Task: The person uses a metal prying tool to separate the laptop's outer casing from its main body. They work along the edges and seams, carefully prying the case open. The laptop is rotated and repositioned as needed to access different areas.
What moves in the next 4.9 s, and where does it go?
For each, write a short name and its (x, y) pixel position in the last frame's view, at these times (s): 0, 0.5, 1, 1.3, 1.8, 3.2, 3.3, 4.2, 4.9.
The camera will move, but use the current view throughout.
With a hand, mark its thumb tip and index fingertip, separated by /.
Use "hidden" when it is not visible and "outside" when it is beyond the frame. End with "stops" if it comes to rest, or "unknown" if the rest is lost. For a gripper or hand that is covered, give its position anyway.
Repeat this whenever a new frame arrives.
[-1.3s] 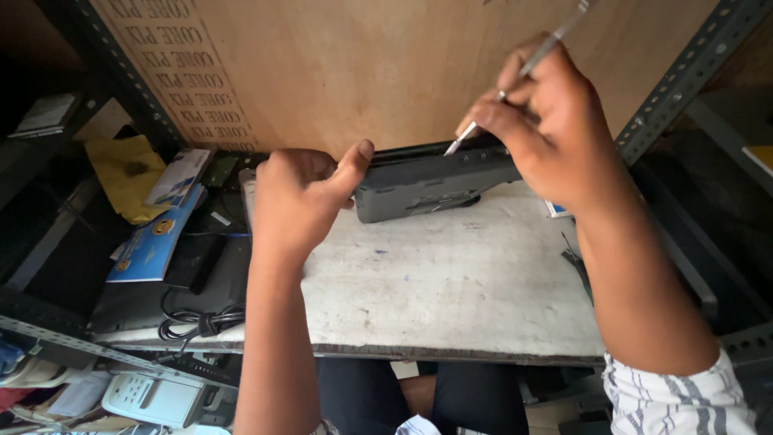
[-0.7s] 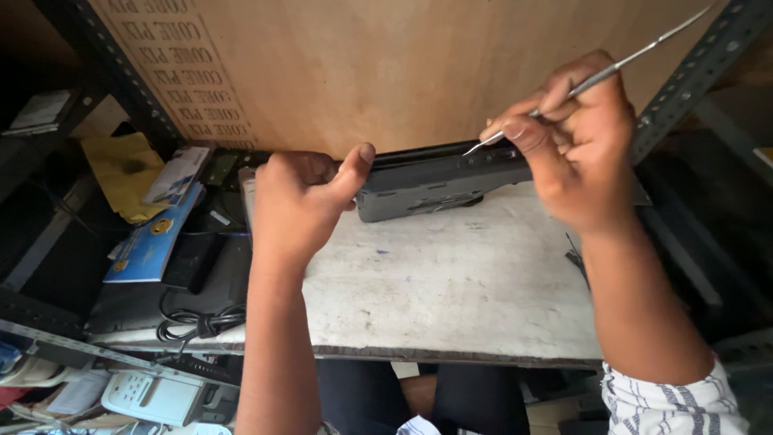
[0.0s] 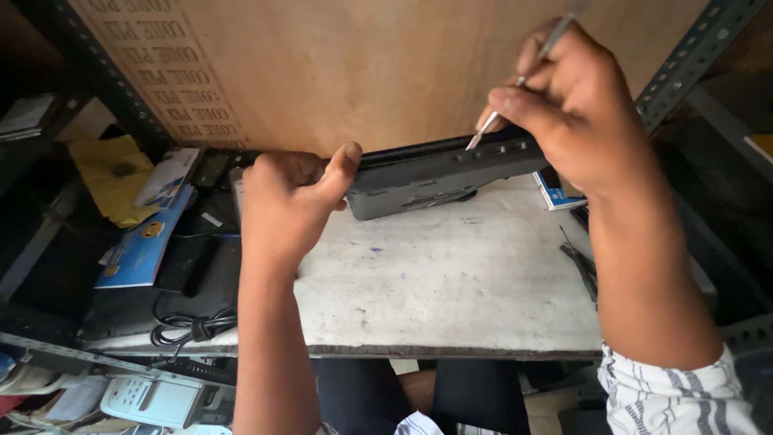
black Dell laptop: (437, 175) (435, 176) (440, 176) (441, 177) (440, 177) (436, 175) (434, 177) (465, 261) (463, 243)
metal prying tool: (523, 79) (531, 78) (513, 78) (504, 76) (480, 75) (530, 66) (579, 87) (617, 342) (566, 318)
left hand: (357, 149)/(339, 193) (355, 142)/(333, 193) (357, 147)/(338, 195) (358, 149)/(340, 193) (354, 151)/(337, 192) (350, 143)/(334, 187) (349, 145)/(332, 191) (395, 344)/(390, 325) (421, 323)/(423, 312)
right hand: (498, 95)/(527, 80) (502, 93)/(531, 76) (491, 88)/(513, 73) (479, 90)/(493, 79) (461, 94)/(457, 76) (490, 97)/(509, 69) (500, 118)/(524, 101) (590, 341)/(590, 317) (578, 314)/(564, 310)

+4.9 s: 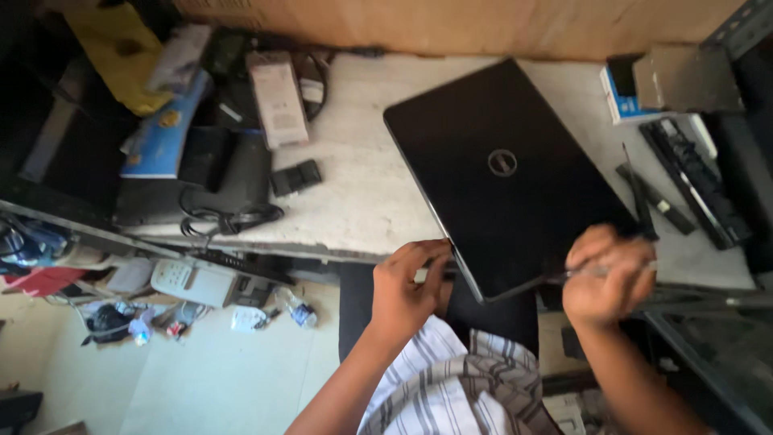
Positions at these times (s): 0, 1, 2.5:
black Dell laptop: (502, 172) (487, 169) (456, 151)
metal prying tool: (610, 268) hidden (482, 210)
left hand: (441, 256)/(445, 244) (388, 109)/(388, 107) (369, 214)/(332, 189)
right hand: (628, 266)/(609, 259) (635, 291)/(619, 264) (443, 228)/(452, 213)

